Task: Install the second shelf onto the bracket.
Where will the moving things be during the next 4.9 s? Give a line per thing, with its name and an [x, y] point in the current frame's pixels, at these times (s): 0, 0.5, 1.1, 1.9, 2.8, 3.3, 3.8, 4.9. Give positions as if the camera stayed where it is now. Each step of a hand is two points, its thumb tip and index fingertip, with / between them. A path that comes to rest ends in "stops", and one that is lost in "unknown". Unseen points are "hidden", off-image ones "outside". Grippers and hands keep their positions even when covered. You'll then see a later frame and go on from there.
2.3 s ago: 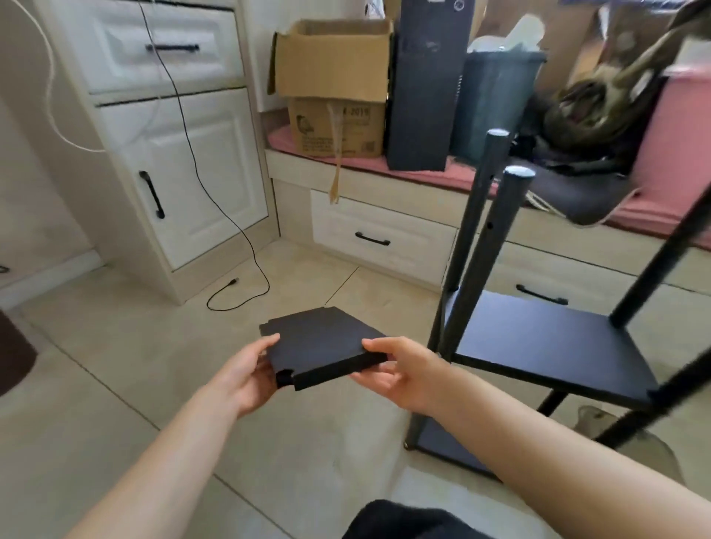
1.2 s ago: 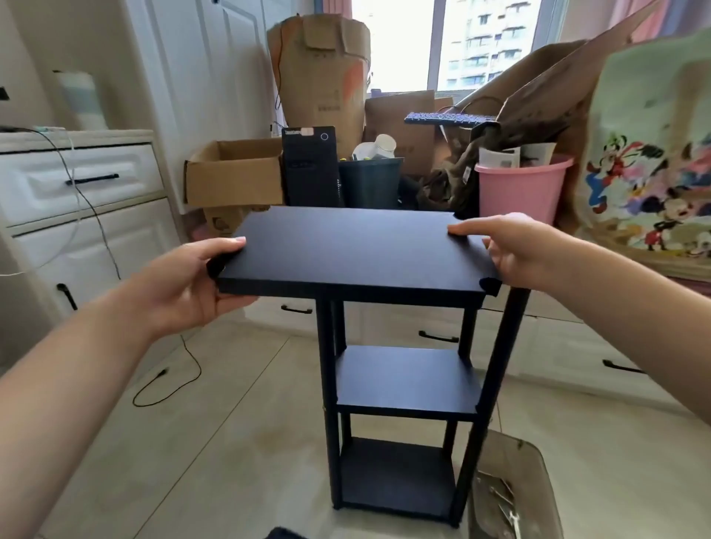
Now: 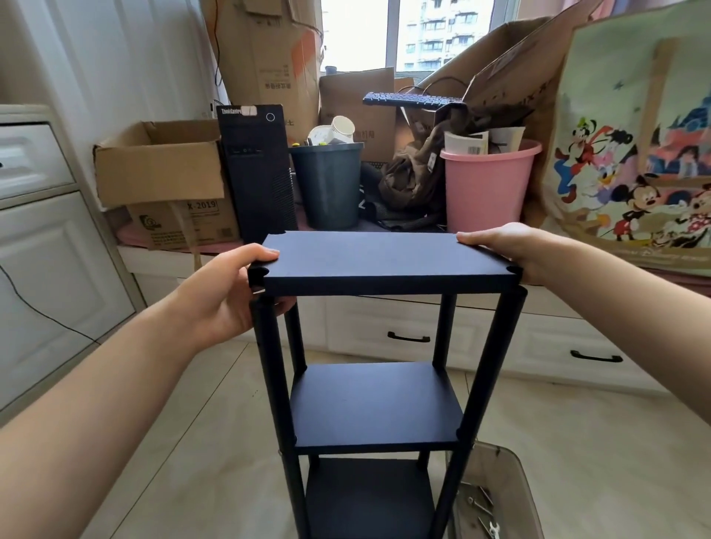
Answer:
black shelf panel with notched corners: [380, 258] [384, 265] [385, 257] [384, 262] [382, 264] [376, 264] [367, 261] [366, 263]
right hand: [451, 241]/[463, 252] [454, 240]/[464, 251] [460, 226]/[462, 237] [459, 230]/[460, 237] [450, 219]/[451, 235] [456, 236]/[455, 251] [449, 233]/[446, 246] [448, 230]/[450, 253]

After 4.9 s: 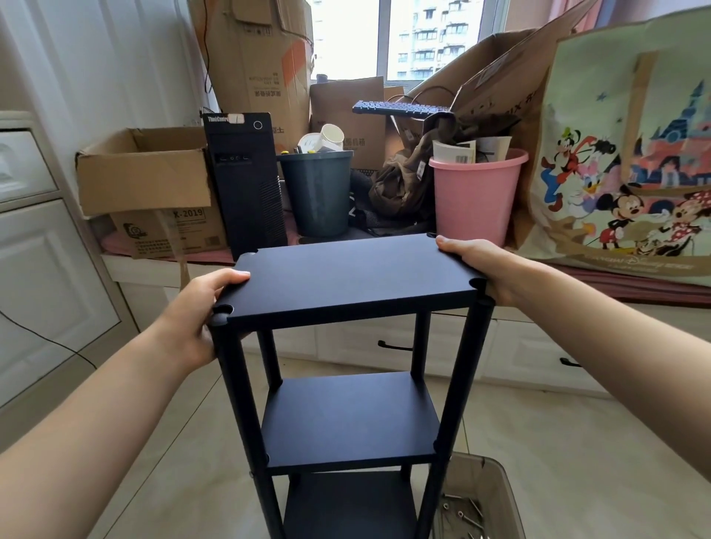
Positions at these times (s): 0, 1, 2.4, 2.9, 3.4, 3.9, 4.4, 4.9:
black shelf panel with notched corners: [349, 276] [328, 278] [331, 283] [332, 285] [328, 286] [335, 288] [331, 288] [344, 284]
black four-post shelf rack: [349, 419] [341, 429] [351, 440] [350, 440] [349, 439] [348, 439] [349, 448] [342, 452]
left hand: [253, 276]/[261, 282] [358, 327]/[378, 262] [324, 327]/[373, 287] [324, 332]/[374, 292] [324, 330]/[373, 288] [296, 321]/[322, 282] [252, 316]/[279, 253] [241, 312]/[287, 323]
right hand: [433, 241]/[434, 265] [422, 254]/[416, 269] [411, 299]/[416, 296] [413, 298]/[418, 294] [417, 302]/[419, 293] [442, 284]/[411, 319] [382, 294]/[365, 308] [394, 284]/[381, 287]

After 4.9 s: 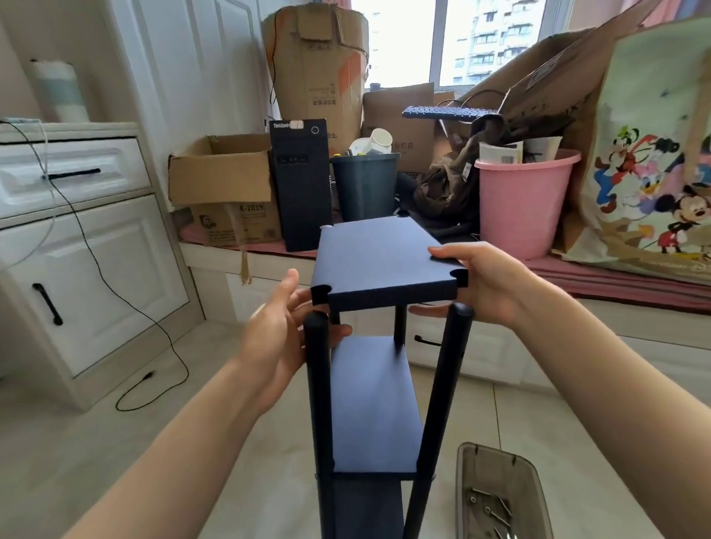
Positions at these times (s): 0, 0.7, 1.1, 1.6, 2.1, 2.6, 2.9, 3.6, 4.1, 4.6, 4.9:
black shelf panel with notched corners: [381, 257] [377, 263] [377, 264] [377, 263] [380, 265] [377, 270] [375, 271] [367, 266] [365, 265] [372, 267] [364, 267]
black four-post shelf rack: [373, 400] [373, 400] [373, 400] [373, 400] [373, 400] [373, 400] [373, 400] [361, 396] [362, 399] [369, 397] [362, 391]
left hand: [297, 271]/[332, 288] [335, 281]/[340, 291] [336, 285]/[341, 294] [338, 289]/[344, 297] [345, 250]/[348, 266] [344, 261]/[344, 273] [344, 262]/[344, 275] [303, 248]/[310, 250] [373, 346]/[355, 285] [300, 318]/[300, 271] [287, 318]/[273, 257]
right hand: [424, 259]/[414, 263] [424, 273]/[410, 281] [427, 271]/[411, 281] [428, 278]/[408, 287] [412, 242]/[411, 262] [410, 258]/[407, 270] [409, 259]/[408, 272] [409, 257]/[409, 268] [406, 270]/[395, 277] [402, 286]/[387, 299] [514, 265]/[502, 277]

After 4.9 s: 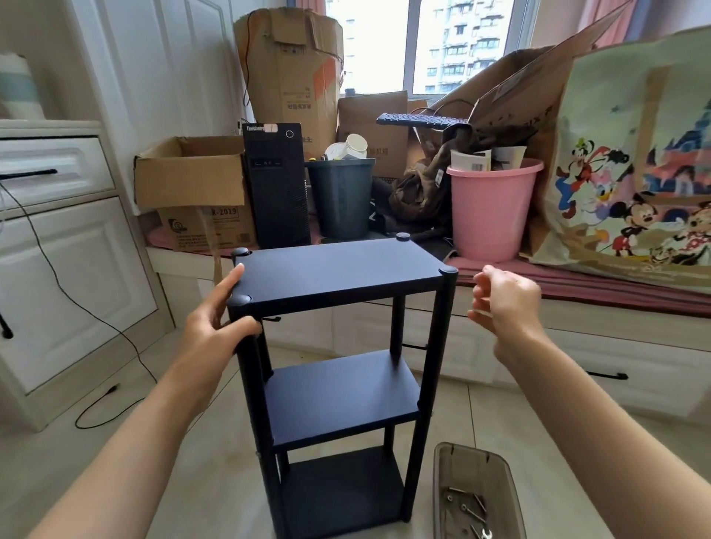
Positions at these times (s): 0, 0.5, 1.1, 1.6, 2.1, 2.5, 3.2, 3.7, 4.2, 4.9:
black shelf panel with notched corners: [339, 272] [338, 274] [340, 276] [344, 275] [343, 294] stops
left hand: [261, 325]/[246, 264] [268, 292]/[250, 265] [250, 276]/[256, 265] [379, 312]/[354, 253] [319, 350]/[329, 306] [317, 338]/[329, 303] [309, 338]/[333, 300] [314, 331]/[331, 298] [306, 342]/[283, 310] [270, 309]/[268, 314]
right hand: [484, 269]/[472, 281] [419, 273]/[434, 253] [427, 268]/[423, 265] [419, 266]/[419, 276] [419, 290]/[409, 300] [420, 289]/[410, 297] [419, 289]/[405, 296] [421, 288]/[409, 297] [460, 292]/[436, 309] [419, 313]/[423, 315]

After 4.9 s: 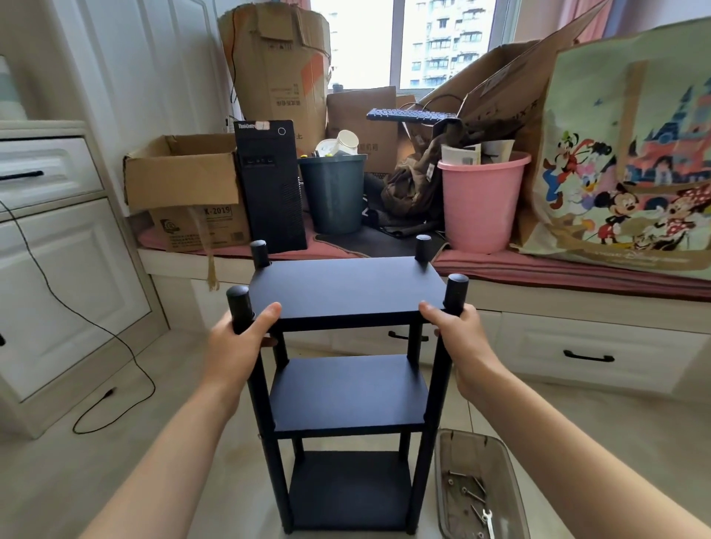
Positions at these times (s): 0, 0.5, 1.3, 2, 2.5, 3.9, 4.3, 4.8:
black shelf panel with notched corners: [347, 289] [354, 296] [342, 289] [345, 286] [365, 283] [395, 294] [395, 296] [398, 301]
black four-post shelf rack: [348, 393] [355, 397] [347, 390] [352, 394] [365, 396] [382, 400] stops
left hand: [278, 304]/[275, 309] [271, 304]/[292, 324] [296, 306]/[297, 310] [331, 325]/[333, 315] [383, 324]/[390, 315] [424, 324]/[426, 329] [424, 326]/[430, 328] [423, 331]/[431, 328]
right hand: [421, 303]/[424, 305] [442, 294]/[472, 319] [404, 291]/[397, 299] [376, 306]/[374, 290] [414, 284]/[404, 293] outside outside outside

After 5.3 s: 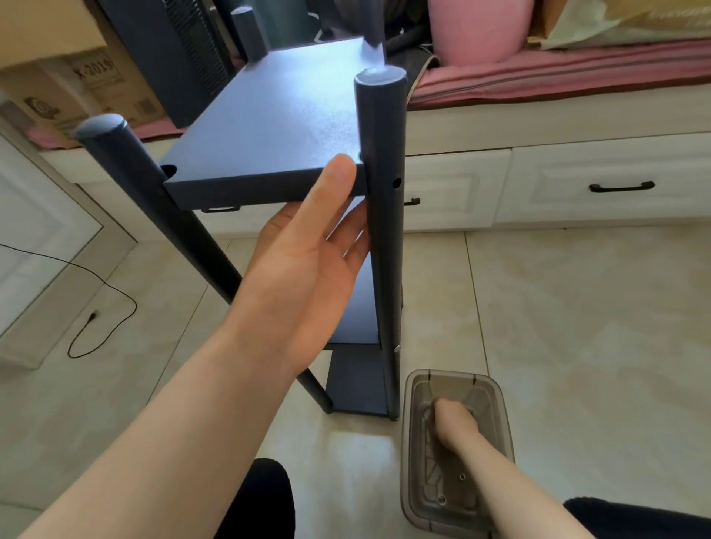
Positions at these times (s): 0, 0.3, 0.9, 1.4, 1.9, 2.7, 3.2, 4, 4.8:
black shelf panel with notched corners: [283, 117] [284, 115] [273, 92] [261, 103] [255, 96] [268, 87] [260, 92] [279, 101] [272, 98]
translucent gray plastic bin: [455, 451] [455, 451] [460, 377] [456, 392] [485, 448] stops
silver bolt: hidden hidden hidden hidden hidden [429, 163] [435, 213] [417, 207] [410, 204]
right hand: [438, 415]/[434, 413] [439, 402]/[439, 402] [453, 315]/[447, 315] [466, 381]/[456, 375] [486, 404]/[483, 399] [432, 188]/[442, 190] [455, 236]/[461, 242] [431, 219]/[431, 216] [416, 214]/[414, 204]

